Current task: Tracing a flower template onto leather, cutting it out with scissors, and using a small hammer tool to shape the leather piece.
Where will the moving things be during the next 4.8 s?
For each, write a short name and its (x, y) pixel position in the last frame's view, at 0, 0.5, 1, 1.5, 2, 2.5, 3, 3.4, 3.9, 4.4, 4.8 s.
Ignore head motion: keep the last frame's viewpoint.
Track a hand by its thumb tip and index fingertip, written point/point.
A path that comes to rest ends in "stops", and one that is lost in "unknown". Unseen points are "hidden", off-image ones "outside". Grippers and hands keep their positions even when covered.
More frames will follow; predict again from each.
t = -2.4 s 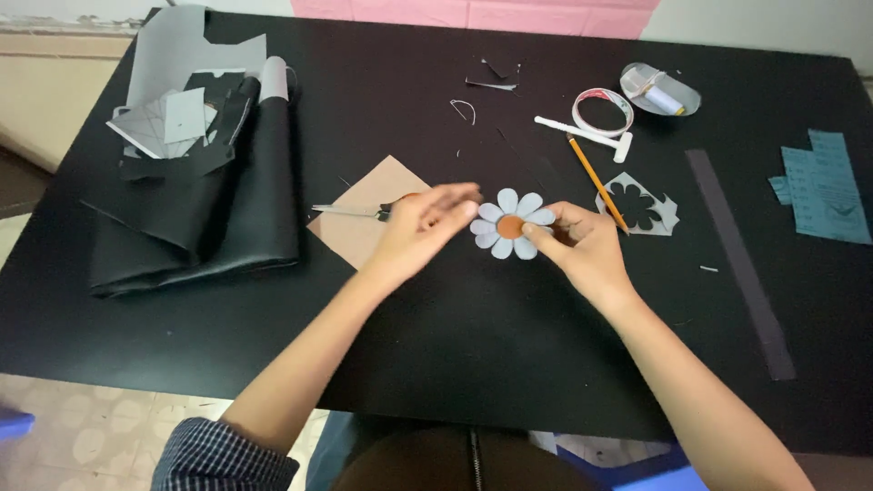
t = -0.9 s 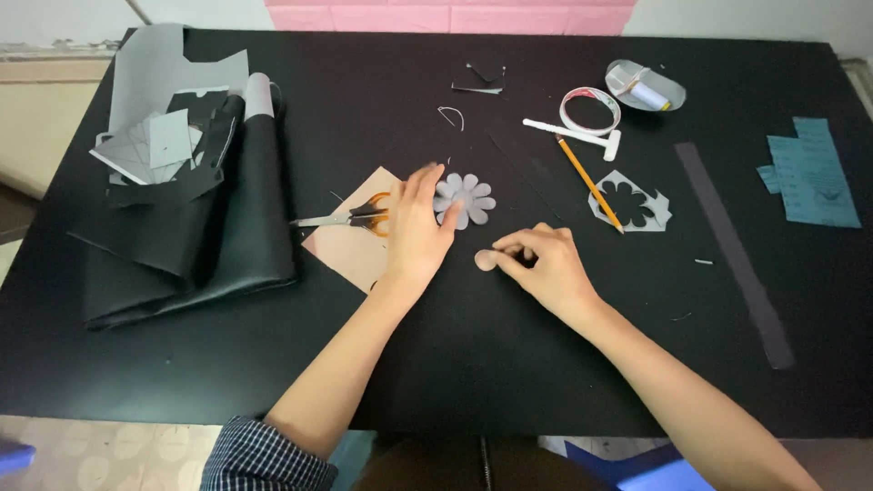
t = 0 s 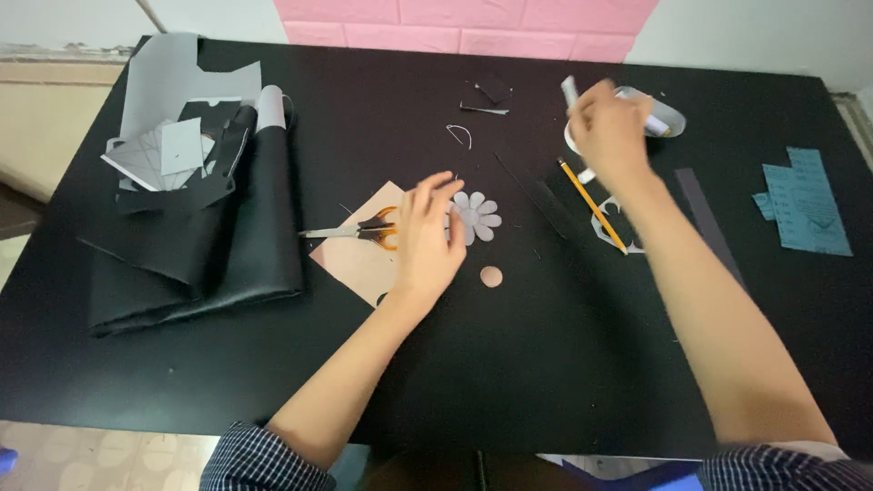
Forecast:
small white hammer: (578, 130) (714, 162) (700, 205) (678, 193) (550, 188) (673, 166) (661, 174) (668, 146) (659, 146) (658, 138) (738, 102)
oval tin with thread spool: (655, 115) (655, 115) (655, 115) (655, 115) (655, 115) (655, 115) (644, 120) (624, 135) (621, 139) (619, 140) (628, 138)
orange-handled scissors: (366, 229) (366, 229) (366, 229) (383, 229) (401, 232) stops
tan leather sheet: (372, 247) (372, 247) (372, 247) (395, 260) (402, 265) stops
left hand: (454, 211)/(461, 185) (382, 177)/(384, 155) (370, 179)/(378, 157) (439, 243)/(429, 202) (430, 206)/(410, 183) (427, 206)/(416, 184) (429, 205)/(420, 187) (428, 203)/(419, 186) (426, 199)/(418, 183) (424, 199)/(418, 183) (424, 190)/(422, 167)
right hand: (574, 111)/(579, 112) (668, 157)/(675, 163) (657, 218)/(663, 215) (635, 198)/(645, 188) (522, 184)/(523, 183) (639, 158)/(645, 149) (637, 168)/(636, 156) (636, 141)/(647, 135) (626, 150)/(645, 147) (639, 145)/(651, 141) (718, 64)/(704, 82)

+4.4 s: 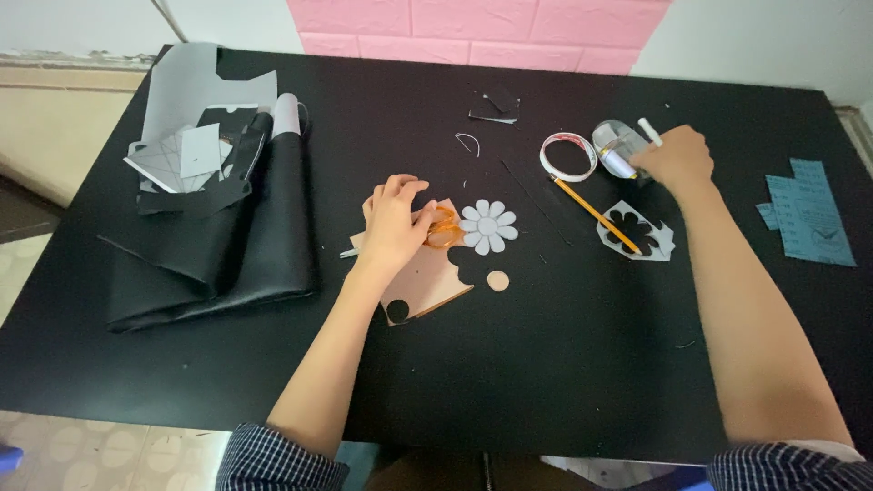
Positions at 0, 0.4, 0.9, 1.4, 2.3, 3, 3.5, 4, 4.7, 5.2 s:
small white hammer: (663, 149) (741, 114) (532, 234) (560, 153) (774, 142) (692, 246) (767, 218) (851, 188) (598, 209) (618, 223)
metal pronged leather punch: hidden hidden (464, 196) (408, 191) (428, 190) (435, 192) (441, 199) (487, 231) (505, 251) (483, 218)
roll of tape: (569, 157) (569, 157) (569, 157) (560, 142) (754, 130) (762, 143) stops
gray scrap with flower-shaped hole: (636, 232) (636, 232) (636, 232) (636, 232) (636, 232) (635, 224) (720, 232) (819, 241) stops
left hand: (434, 204)/(428, 189) (434, 195)/(433, 174) (464, 199)/(488, 192) (401, 181)/(428, 204) (430, 184)/(446, 189) (440, 189)/(453, 192) (453, 195)/(464, 206) (498, 237)/(489, 245) (517, 267)/(496, 271) (503, 227)/(491, 234)
right hand: (644, 155)/(656, 151) (722, 77)/(708, 95) (491, 190)/(485, 209) (542, 152)/(550, 153) (753, 129)/(777, 118) (653, 238)/(669, 237) unknown

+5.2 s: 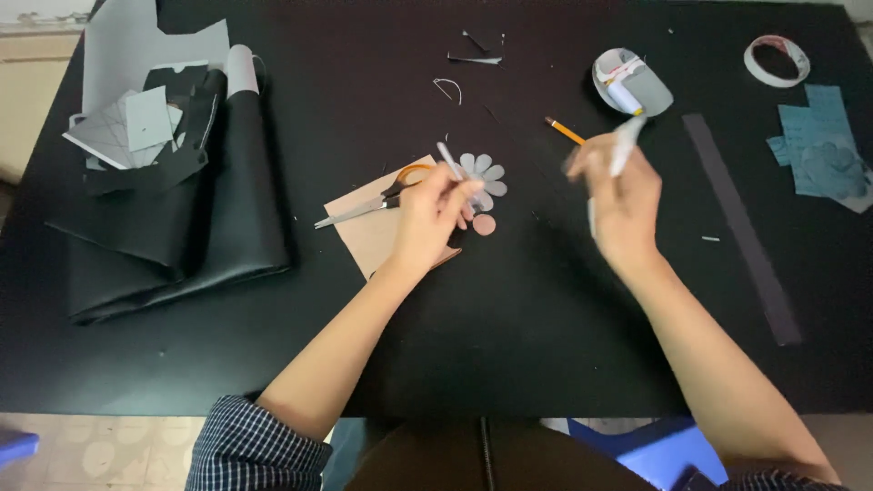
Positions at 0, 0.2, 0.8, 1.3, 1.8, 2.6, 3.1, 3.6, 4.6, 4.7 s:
small brown leather circle: (484, 224) (481, 223) (482, 221) (481, 246) (489, 225) (493, 223) (493, 223) (493, 223) hidden hidden
small white hammer: (610, 170) (518, 237) (505, 238) (539, 215) (535, 212) (588, 165) (582, 167) (581, 167) (584, 126) (587, 120)
metal pronged leather punch: (460, 175) (428, 159) (414, 158) (453, 170) (474, 200) (489, 196) (491, 198) (494, 200) (490, 196) (482, 188)
left hand: (482, 184)/(470, 192) (447, 161)/(447, 170) (428, 154)/(434, 165) (472, 173)/(465, 188) (493, 205)/(474, 219) (508, 209)/(482, 214) (510, 210)/(487, 214) (512, 213)/(490, 214) (506, 212)/(482, 211) (496, 203)/(473, 205)
right hand: (592, 151)/(563, 178) (494, 235)/(490, 221) (483, 227)/(496, 232) (504, 217)/(508, 229) (499, 218)/(511, 220) (606, 146)/(564, 172) (597, 145)/(555, 173) (597, 144)/(557, 172) (611, 140)/(602, 131) (600, 146)/(582, 135)

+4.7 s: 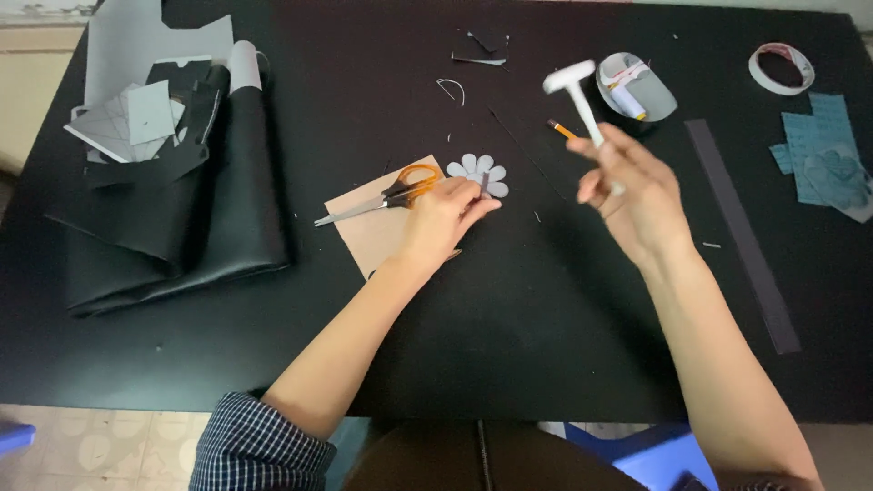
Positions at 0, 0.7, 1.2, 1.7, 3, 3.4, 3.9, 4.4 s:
small white hammer: (591, 123) (504, 187) (503, 188) (541, 164) (518, 176) (574, 160) (516, 180) (513, 183)
metal pronged leather punch: (484, 190) (476, 190) (472, 187) (473, 179) stops
left hand: (498, 205)/(475, 206) (489, 200)/(476, 198) (484, 196)/(468, 198) stops
right hand: (603, 149)/(585, 138) (550, 214)/(534, 192) (539, 221)/(540, 212) (564, 207)/(565, 203) (541, 217)/(547, 217) (569, 209)/(569, 205) (537, 215)/(543, 217) (542, 214)/(546, 218)

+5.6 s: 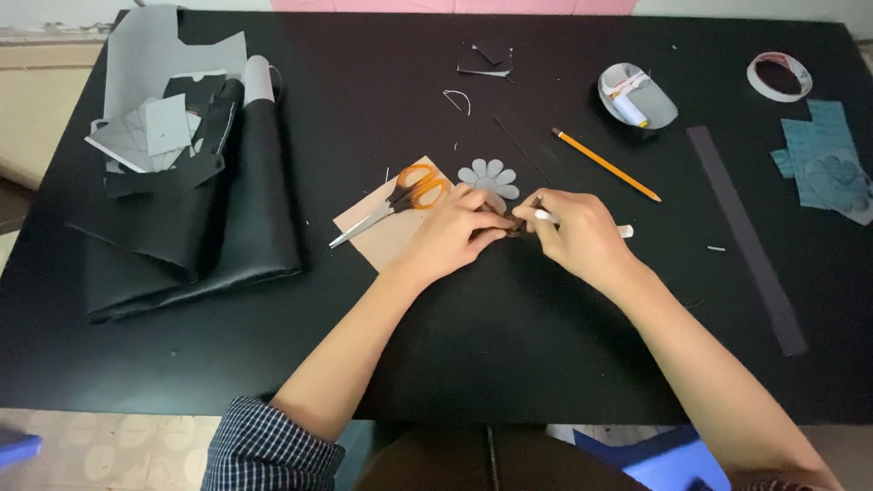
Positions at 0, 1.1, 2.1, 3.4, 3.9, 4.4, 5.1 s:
small white hammer: (580, 224) (561, 200) (551, 216) (549, 216) (548, 219) (555, 217) (629, 169)
metal pronged leather punch: (528, 214) (539, 197) (530, 209) (528, 209) (527, 210) (526, 209) (506, 194)
left hand: (509, 234)/(508, 230) (509, 230)/(510, 222) (515, 235)/(515, 226) (514, 233)/(514, 226) (513, 233)/(514, 227) (525, 234)/(526, 225) (510, 220)/(512, 210)
right hand: (526, 208)/(526, 224) (532, 183)/(535, 210) (526, 206)/(528, 216) (521, 207)/(529, 219) (525, 210)/(529, 220) (524, 206)/(530, 222) (700, 113)/(637, 157)

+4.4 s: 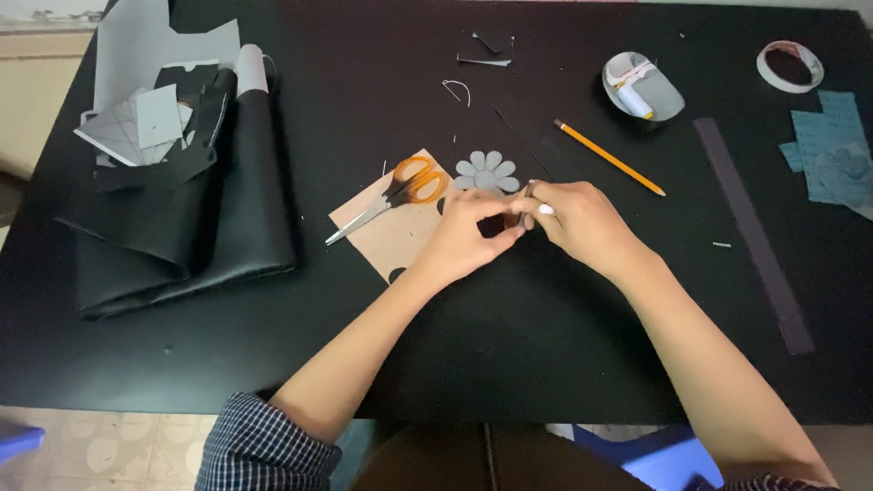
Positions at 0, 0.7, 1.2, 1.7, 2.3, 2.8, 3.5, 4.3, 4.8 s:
small white hammer: (555, 211) (632, 161) (534, 158) (508, 180) (517, 173) (515, 173) (567, 147) (529, 156) (515, 178)
metal pronged leather punch: (525, 203) (505, 187) (482, 172) stops
left hand: (525, 229)/(526, 220) (509, 214)/(511, 204) (486, 185)/(481, 180) (476, 184)/(474, 177) stops
right hand: (523, 200)/(530, 217) (708, 102)/(641, 149) (550, 184)/(544, 179) (541, 200)/(530, 199) (546, 202)/(542, 197) (543, 205)/(542, 204) (569, 193)/(563, 187) (561, 195)/(553, 190) (544, 204)/(541, 205)

